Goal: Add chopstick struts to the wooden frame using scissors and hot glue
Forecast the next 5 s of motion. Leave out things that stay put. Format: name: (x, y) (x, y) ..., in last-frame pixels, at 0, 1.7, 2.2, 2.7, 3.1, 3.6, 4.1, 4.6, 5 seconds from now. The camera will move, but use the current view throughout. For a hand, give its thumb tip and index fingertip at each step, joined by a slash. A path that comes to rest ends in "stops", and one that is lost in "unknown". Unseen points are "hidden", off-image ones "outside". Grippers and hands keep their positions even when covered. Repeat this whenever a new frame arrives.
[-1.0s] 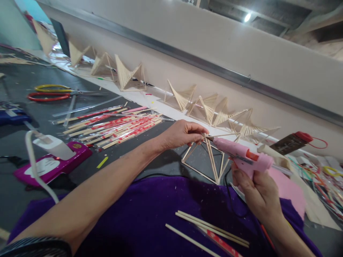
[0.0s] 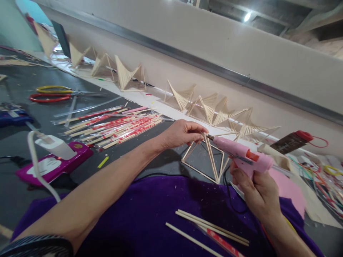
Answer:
pink hot glue gun: (246, 156) hidden (284, 179) (285, 181) stops
open wooden chopstick frame: (209, 155) (215, 152) (218, 152) (217, 155) (214, 156) stops

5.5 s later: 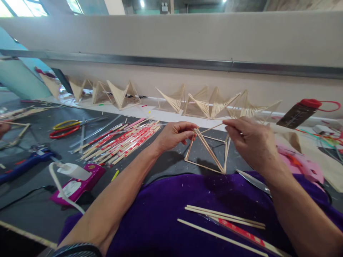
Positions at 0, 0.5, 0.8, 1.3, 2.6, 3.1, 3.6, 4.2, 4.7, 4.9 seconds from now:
right hand: (227, 129)/(220, 127) (203, 138)/(197, 136) stops

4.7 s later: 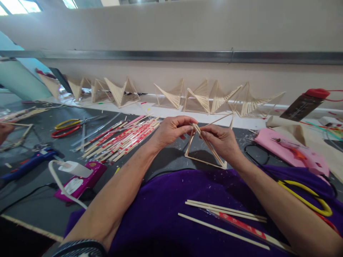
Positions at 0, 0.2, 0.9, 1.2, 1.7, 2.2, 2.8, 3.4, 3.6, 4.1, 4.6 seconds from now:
right hand: (203, 134)/(196, 132) (202, 134)/(196, 132) (203, 133)/(199, 127) (203, 135)/(196, 126) (207, 136)/(195, 128) (208, 136)/(203, 131) (207, 133)/(209, 139) (202, 135)/(199, 130) (200, 136)/(197, 132) (200, 136)/(196, 138) (203, 134)/(196, 139)

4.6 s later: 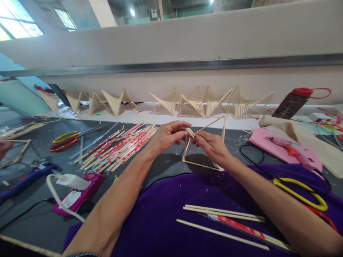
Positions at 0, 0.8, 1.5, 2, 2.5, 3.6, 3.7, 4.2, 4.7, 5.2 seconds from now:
left hand: (187, 134)/(191, 126) (187, 133)/(191, 128) (190, 132)/(191, 127) (189, 132)/(191, 127) (188, 132)/(191, 126) (189, 134)/(192, 124) (188, 134)/(191, 123) (190, 147)/(188, 145) (188, 141)/(185, 142) (182, 137)/(181, 138)
right hand: (197, 138)/(191, 143) (198, 138)/(191, 138) (197, 136)/(192, 138) (204, 132)/(197, 134) (229, 164)/(226, 158) (301, 117)/(299, 115) (293, 119)/(293, 117) (279, 124)/(277, 124) (272, 123)/(271, 128) (266, 126)/(266, 129)

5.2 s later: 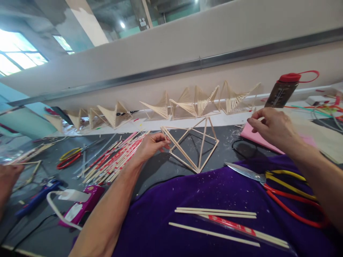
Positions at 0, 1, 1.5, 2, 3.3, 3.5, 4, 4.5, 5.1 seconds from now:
left hand: (170, 142)/(170, 143) (167, 132)/(166, 123) (168, 130)/(168, 126) (169, 128)/(169, 122) (166, 128)/(168, 125) (166, 127)/(169, 126) (167, 128)/(169, 127) (163, 125)/(168, 125) (166, 128)/(169, 127)
right hand: (251, 121)/(253, 124) (243, 131)/(244, 132) (242, 131)/(243, 132) (243, 130)/(244, 132) (241, 133)/(242, 135) (240, 134)/(242, 136) (240, 135)/(241, 136) stops

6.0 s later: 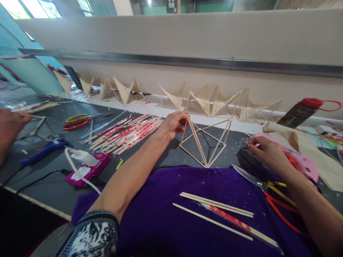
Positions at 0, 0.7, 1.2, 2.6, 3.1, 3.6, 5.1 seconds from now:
open wooden chopstick frame: (204, 141) (206, 140) (205, 139) (198, 135) (198, 135) (203, 136) (203, 136)
left hand: (190, 117)/(189, 117) (188, 137)/(189, 132) (186, 143)/(188, 141) (181, 135)/(181, 134) (181, 131)/(182, 131) (184, 115)/(184, 110) (210, 127)/(208, 108)
right hand: (249, 146)/(249, 147) (233, 156)/(228, 155) (213, 164)/(212, 165) unknown

